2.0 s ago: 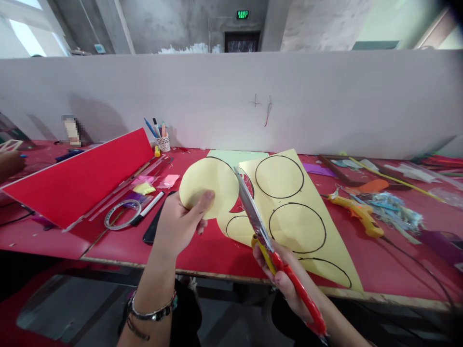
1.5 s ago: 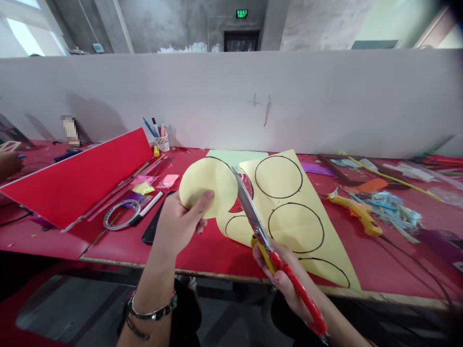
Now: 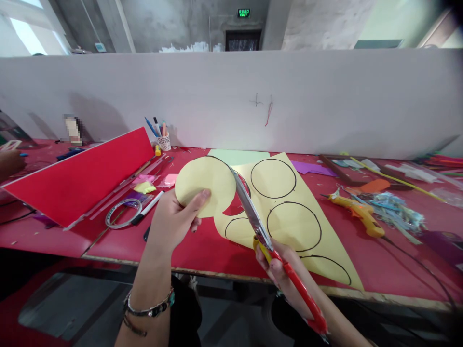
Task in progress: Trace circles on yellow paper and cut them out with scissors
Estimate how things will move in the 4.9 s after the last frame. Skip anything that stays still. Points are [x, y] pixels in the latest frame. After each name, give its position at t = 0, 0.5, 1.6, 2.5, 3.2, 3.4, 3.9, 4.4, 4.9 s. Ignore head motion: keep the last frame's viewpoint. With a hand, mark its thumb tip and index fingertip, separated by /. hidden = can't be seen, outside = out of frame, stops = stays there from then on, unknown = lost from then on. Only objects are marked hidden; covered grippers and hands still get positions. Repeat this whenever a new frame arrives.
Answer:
left hand: [208, 192]/[203, 205] [202, 189]/[196, 205] [209, 193]/[202, 218] [204, 191]/[196, 220] [208, 188]/[203, 207] [209, 189]/[202, 211] [203, 186]/[200, 202] [210, 188]/[208, 199] [211, 187]/[210, 198]
right hand: [270, 258]/[265, 266] [269, 257]/[267, 267] [279, 266]/[265, 268] [273, 254]/[268, 264] [267, 261]/[263, 261] [271, 254]/[265, 262] [271, 251]/[267, 261] [268, 256]/[264, 262] [274, 247]/[265, 260]

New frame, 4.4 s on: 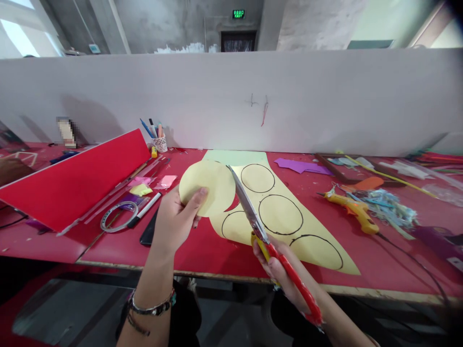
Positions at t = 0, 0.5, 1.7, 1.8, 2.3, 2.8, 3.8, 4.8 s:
yellow paper circle: [207, 188] [208, 189] [204, 189] [205, 189] [207, 190] [207, 195] [203, 202] [201, 202]
yellow paper sheet with traced circles: [273, 209] [270, 214] [240, 227] stops
left hand: [206, 189]/[204, 200] [206, 189]/[205, 199] [203, 186]/[198, 199] [202, 185]/[199, 200] [210, 189]/[208, 185] [211, 196]/[203, 208] [208, 209]/[204, 212] [205, 206]/[200, 213]
right hand: [264, 257]/[261, 263] [270, 248]/[262, 260] [266, 248]/[264, 262] [266, 248]/[264, 262] [263, 239]/[264, 257] [265, 268]/[253, 246] [263, 260]/[264, 255] [258, 256]/[271, 257]

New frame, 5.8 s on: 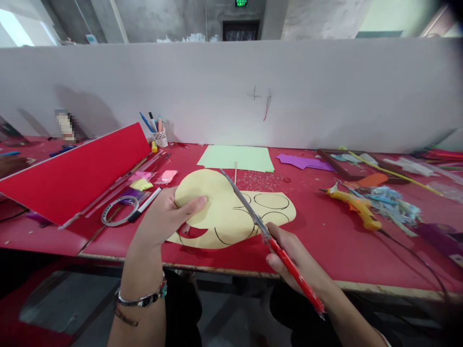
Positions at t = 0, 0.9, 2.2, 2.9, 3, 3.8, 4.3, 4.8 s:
scissors with red and yellow handles: [264, 230] [264, 232] [288, 219] [295, 208] [297, 207] [306, 206] [301, 208] [303, 205]
yellow paper circle: [204, 197] [205, 198] [203, 180] [217, 241] [227, 239] [210, 197] [214, 178] [211, 179]
left hand: [207, 201]/[201, 209] [207, 203]/[201, 208] [194, 180]/[190, 190] [205, 238]/[204, 249] [217, 238]/[214, 250] [194, 201]/[189, 220] [209, 178]/[206, 177] [219, 200]/[214, 193]
right hand: [258, 254]/[267, 250] [261, 247]/[273, 253] [289, 227]/[279, 241] [297, 215]/[282, 230] [303, 215]/[286, 233] [306, 211]/[289, 226] [301, 211]/[286, 229] [309, 213]/[290, 229]

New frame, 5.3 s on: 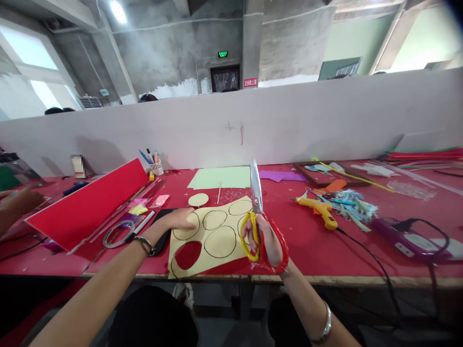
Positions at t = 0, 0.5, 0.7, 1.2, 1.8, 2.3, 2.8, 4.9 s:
scissors with red and yellow handles: [259, 212] [261, 212] [259, 213] [250, 218] [240, 220] [249, 215] [246, 219] [231, 235]
yellow paper sheet with traced circles: [213, 234] [208, 219] [204, 200] [183, 148] [218, 190] [219, 203] [202, 185] [184, 194]
left hand: [197, 226]/[197, 216] [185, 201]/[185, 197] [179, 189]/[180, 185] [172, 186]/[173, 179] [210, 204]/[210, 205] [224, 213]/[220, 220] [210, 201]/[213, 208] [205, 205]/[208, 217]
right hand: [258, 214]/[250, 229] [259, 217]/[251, 230] [259, 218]/[249, 232] [246, 224]/[242, 234] [236, 228]/[238, 237] [248, 224]/[244, 236] [239, 234]/[240, 237] [230, 249]/[229, 251]

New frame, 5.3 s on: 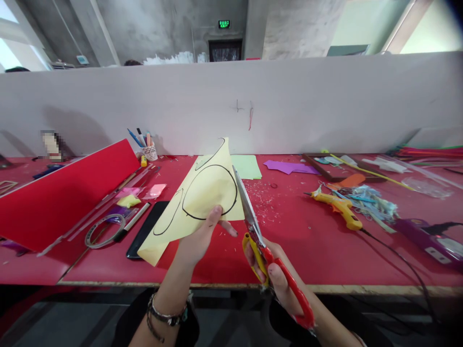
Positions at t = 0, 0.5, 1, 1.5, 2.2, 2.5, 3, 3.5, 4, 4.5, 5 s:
yellow paper sheet with traced circles: [201, 195] [200, 196] [196, 192] [195, 190] [195, 192] [193, 193] [193, 193] [191, 193] [194, 198] [194, 199] [190, 193]
left hand: [217, 206]/[225, 231] [214, 207]/[221, 232] [212, 203]/[217, 237] [211, 203]/[220, 239] [210, 205]/[216, 241] [208, 207]/[215, 243] [210, 205]/[214, 242] [208, 208]/[210, 243] [210, 215]/[206, 252] [212, 215]/[207, 250] [174, 198]/[180, 197]
right hand: [268, 263]/[252, 265] [265, 263]/[256, 266] [265, 278]/[244, 246] [265, 276]/[246, 258] [263, 269]/[257, 262] [262, 269]/[259, 265] [260, 266]/[260, 267] [263, 273]/[257, 268] [267, 274]/[255, 265] [263, 267]/[259, 267] [261, 269]/[263, 269]

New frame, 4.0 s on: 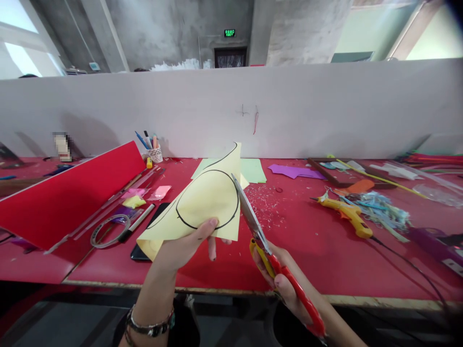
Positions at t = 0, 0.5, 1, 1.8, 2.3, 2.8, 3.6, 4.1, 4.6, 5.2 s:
yellow paper sheet with traced circles: [201, 200] [201, 201] [197, 195] [198, 189] [202, 189] [201, 189] [197, 197] stops
left hand: [217, 217]/[212, 255] [219, 217]/[214, 252] [181, 199]/[187, 199] [177, 194]/[173, 185] [184, 197]/[180, 190] [181, 197]/[176, 188] [176, 199]/[171, 189] [177, 199]/[169, 188] stops
right hand: [276, 280]/[262, 271] [272, 273]/[266, 272] [270, 274]/[270, 275] [276, 283]/[262, 274] [279, 276]/[267, 278] [281, 279]/[270, 276] [289, 290]/[263, 277] [288, 286]/[268, 282] [287, 294]/[259, 265] [290, 295]/[257, 246]

